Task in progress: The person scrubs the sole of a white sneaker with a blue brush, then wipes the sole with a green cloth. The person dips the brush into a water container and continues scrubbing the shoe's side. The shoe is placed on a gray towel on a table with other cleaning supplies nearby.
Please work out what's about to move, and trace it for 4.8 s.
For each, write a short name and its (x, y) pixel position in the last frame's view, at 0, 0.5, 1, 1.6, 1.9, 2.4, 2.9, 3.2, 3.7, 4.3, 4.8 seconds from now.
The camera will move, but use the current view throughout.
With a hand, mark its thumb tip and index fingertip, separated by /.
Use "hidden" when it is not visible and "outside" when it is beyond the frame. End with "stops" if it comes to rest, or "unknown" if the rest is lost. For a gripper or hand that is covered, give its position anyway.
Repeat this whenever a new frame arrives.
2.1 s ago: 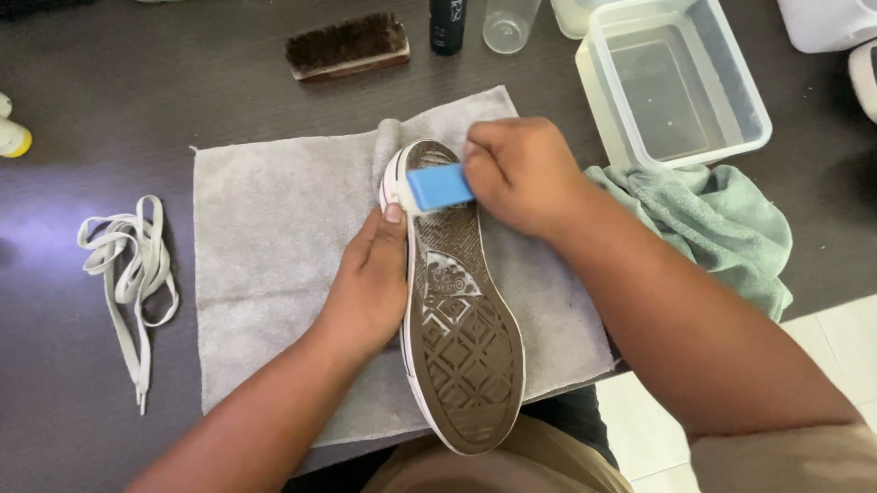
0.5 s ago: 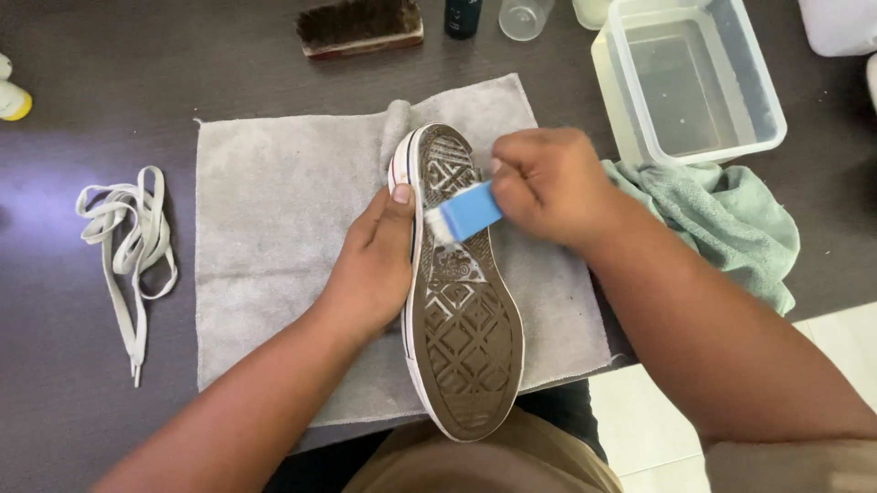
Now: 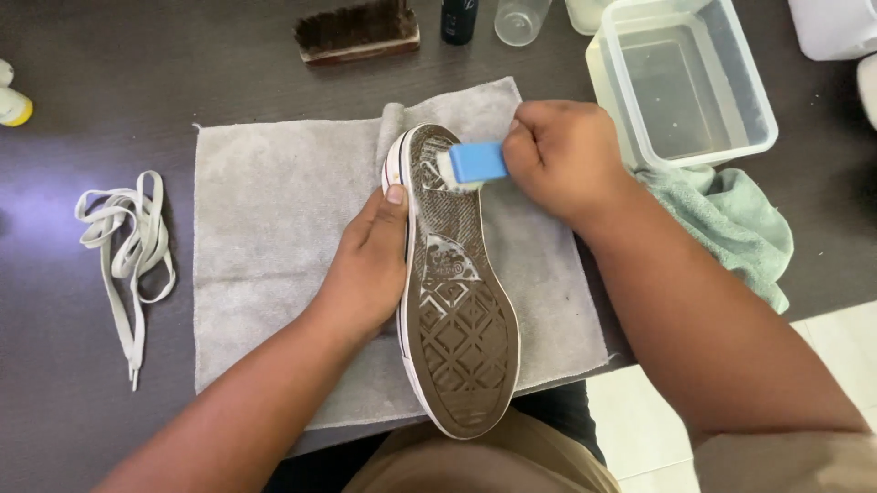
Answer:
white sneaker with brown sole: (451, 279) (432, 283) (431, 285) (430, 272) (435, 275) (434, 288) (441, 290) (443, 301) (439, 290) (432, 307) (429, 292)
blue brush with red handle: (493, 160) (474, 74) (446, 165) (419, 225) stops
green cloth: (715, 226) (715, 226) (715, 226) (644, 220) (653, 232) (392, 141) (384, 178) (400, 234) (466, 243) (402, 237) (431, 279)
left hand: (395, 183)/(435, 189) (387, 194)/(419, 173) (386, 195)/(422, 174) (368, 175)/(441, 179) (370, 179)/(410, 170) (374, 188)/(411, 163) (385, 220)/(411, 197) (389, 229)/(418, 214) (419, 229)/(427, 163) (327, 182)/(421, 148) (377, 221)/(411, 170)
right hand: (513, 129)/(541, 154) (537, 44)/(528, 93) (481, 145)/(499, 138) (617, 255)/(681, 174) (659, 243)/(695, 177) (419, 137)/(408, 57) (384, 221)/(339, 149) (385, 283)/(341, 216) (489, 219)/(459, 179) (395, 275)/(362, 187) (433, 324)/(400, 293)

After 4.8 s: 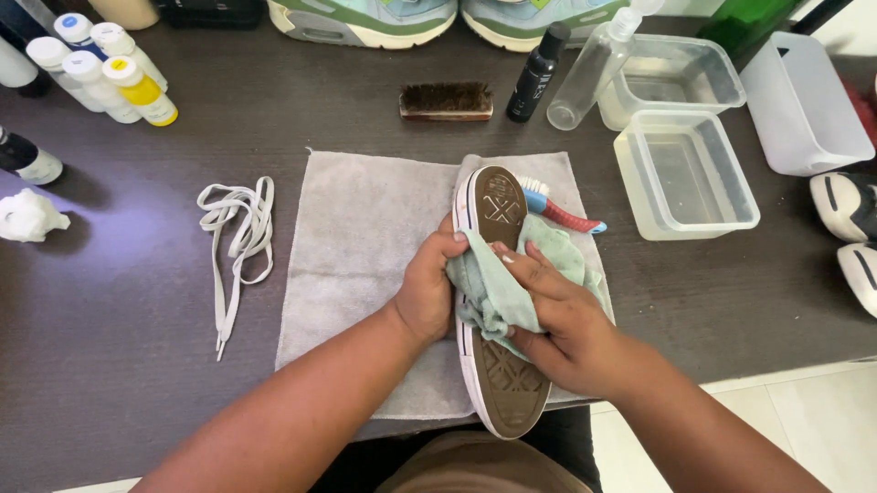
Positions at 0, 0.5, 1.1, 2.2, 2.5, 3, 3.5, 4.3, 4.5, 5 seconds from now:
green cloth: (515, 285) (557, 320) (495, 187) (492, 220) (525, 277) (540, 271) (492, 171) (514, 178) (515, 177) (512, 199)
left hand: (464, 238)/(492, 204) (450, 198)/(516, 193) (449, 195)/(498, 203) (455, 192)/(512, 176) (422, 192)/(515, 207) (461, 184)/(505, 180) (457, 199)/(476, 205) (458, 191)/(469, 197) stops
right hand: (507, 326)/(484, 295) (586, 346)/(566, 306) (504, 213)/(484, 164) (501, 246)/(473, 200) (496, 340)/(474, 291) (562, 293)/(583, 229) (486, 173)/(501, 137) (502, 184)/(507, 150) (502, 186)/(510, 149) (501, 214)/(505, 171)

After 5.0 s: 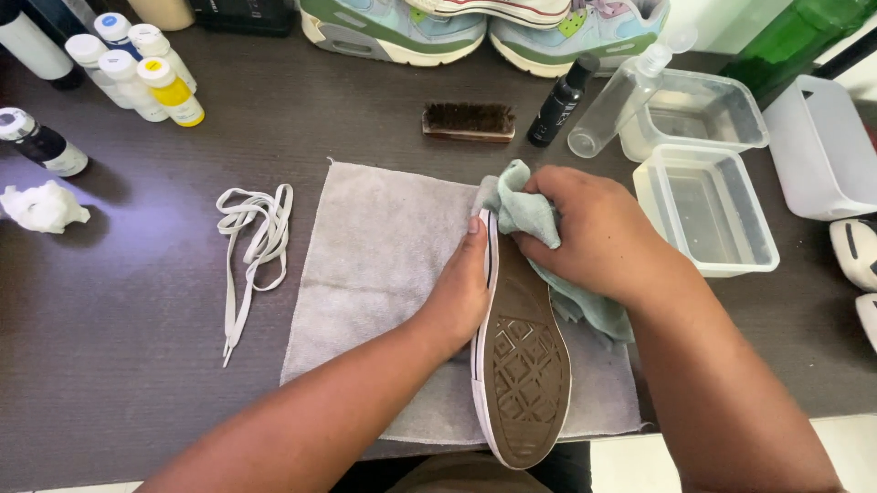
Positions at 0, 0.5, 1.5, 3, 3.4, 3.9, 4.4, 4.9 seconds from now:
white sneaker with brown sole: (519, 326) (517, 321) (518, 325) (509, 316) (513, 317) (504, 325) (507, 327) (505, 313)
green cloth: (534, 226) (532, 214) (546, 250) (528, 433) (650, 346) (529, 348) (504, 279) (525, 359)
left hand: (487, 214)/(494, 216) (483, 215)/(494, 213) (485, 208)/(499, 208) (468, 212)/(534, 253) (478, 213)/(527, 230) (466, 209)/(535, 240) (462, 209)/(543, 240) (454, 210)/(533, 222)
right hand: (522, 239)/(529, 197) (516, 230)/(533, 193) (529, 259)/(530, 222) (529, 486)/(476, 467) (688, 360)/(710, 301) (516, 386)/(497, 322) (509, 307)/(497, 243) (533, 399)/(508, 339)

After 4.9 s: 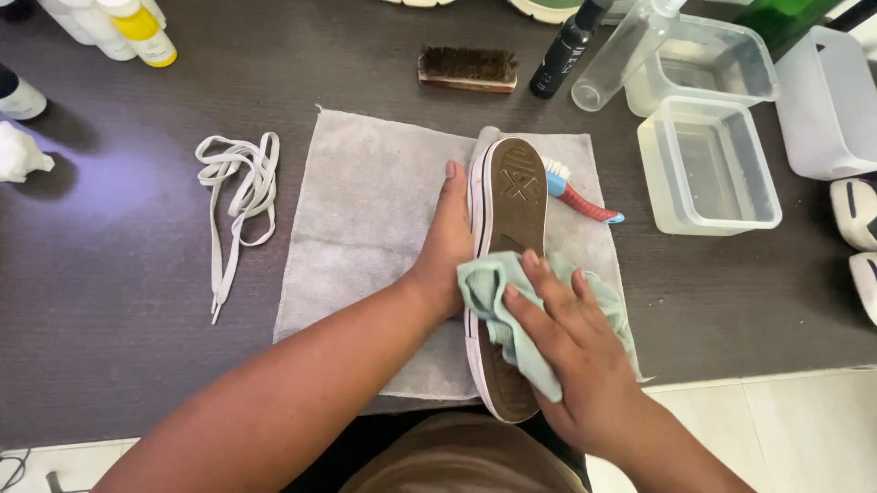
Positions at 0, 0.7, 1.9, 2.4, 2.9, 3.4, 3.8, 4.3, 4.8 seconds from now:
white sneaker with brown sole: (506, 271) (515, 281) (512, 291) (508, 276) (518, 288) (518, 286) (522, 289) (507, 272) (514, 271)
green cloth: (528, 315) (492, 127) (505, 206) (536, 275) (492, 177) (498, 192) (502, 190) (604, 322) (671, 293)
left hand: (454, 162)/(537, 176) (463, 155)/(543, 154) (453, 166)/(524, 154) (449, 164)/(542, 185) (458, 164)/(524, 148) (463, 169)/(514, 152) (465, 161)/(507, 173) (456, 169)/(526, 173) (461, 169)/(532, 177)
right hand: (535, 356)/(511, 294) (501, 160)/(494, 94) (521, 260)/(486, 174) (537, 321)/(502, 238) (508, 219)/(490, 147) (532, 236)/(500, 155) (526, 227)/(490, 157) (645, 372)/(618, 302) (704, 351)/(698, 281)

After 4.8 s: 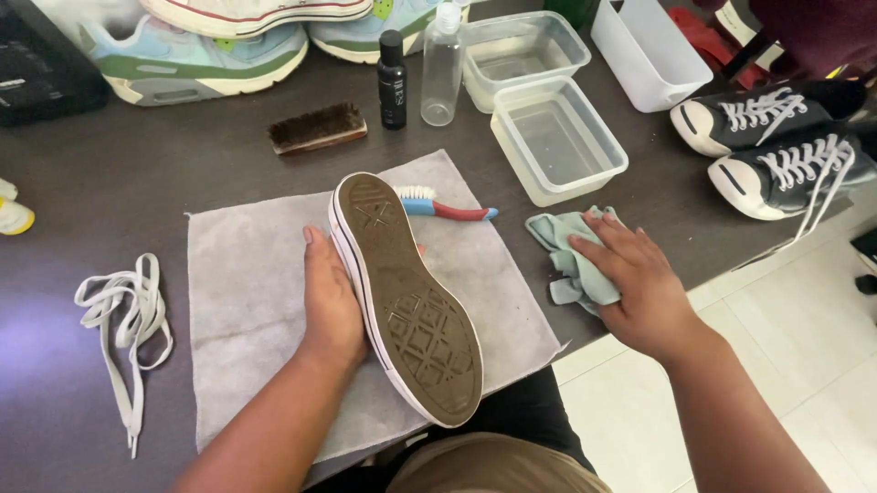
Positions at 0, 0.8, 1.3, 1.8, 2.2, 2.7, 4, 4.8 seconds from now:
white sneaker with brown sole: (400, 299) (377, 298) (356, 293) (357, 285) (366, 283) (373, 281) (385, 286) (384, 280)
blue brush with red handle: (444, 208) (444, 208) (430, 210) (461, 153) (585, 103) (584, 123) (599, 99) (590, 103)
left hand: (311, 229)/(387, 210) (322, 209)/(329, 184) (311, 203)/(326, 194) (349, 194)/(370, 182) (378, 194)/(397, 209) (395, 197)/(404, 232) (402, 217)/(378, 254) (399, 218)/(376, 255)
right hand: (610, 301)/(575, 243) (483, 289)/(475, 249) (461, 226)/(456, 202) (496, 159)/(487, 159) (588, 91)/(616, 117) (578, 132)/(596, 122) (597, 118)/(614, 99) (596, 124)/(604, 100)

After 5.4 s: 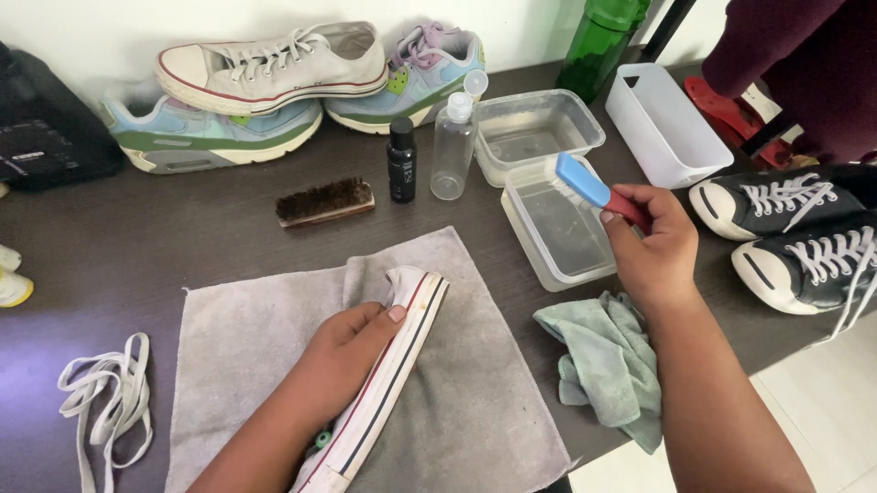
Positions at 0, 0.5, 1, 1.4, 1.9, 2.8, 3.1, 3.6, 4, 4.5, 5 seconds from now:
blue brush with red handle: (606, 197) (602, 197) (601, 200) (601, 199) (600, 200) (599, 201) (600, 201) (594, 206) (581, 219) stops
left hand: (400, 308)/(381, 351) (400, 308)/(383, 350) (399, 308)/(389, 350) (399, 308)/(393, 348) (397, 306)/(399, 347) (393, 305)/(400, 341) (394, 303)/(399, 343) (396, 303)/(396, 345) (396, 304)/(399, 346) stops
right hand: (611, 215)/(617, 191) (609, 215)/(616, 192) (607, 215)/(613, 193) (607, 215)/(613, 193) (608, 218)/(612, 194) (607, 218)/(612, 194) (607, 218)/(612, 195) (615, 227)/(609, 195) (603, 230)/(587, 209) (600, 232)/(583, 215) (600, 233)/(581, 218)

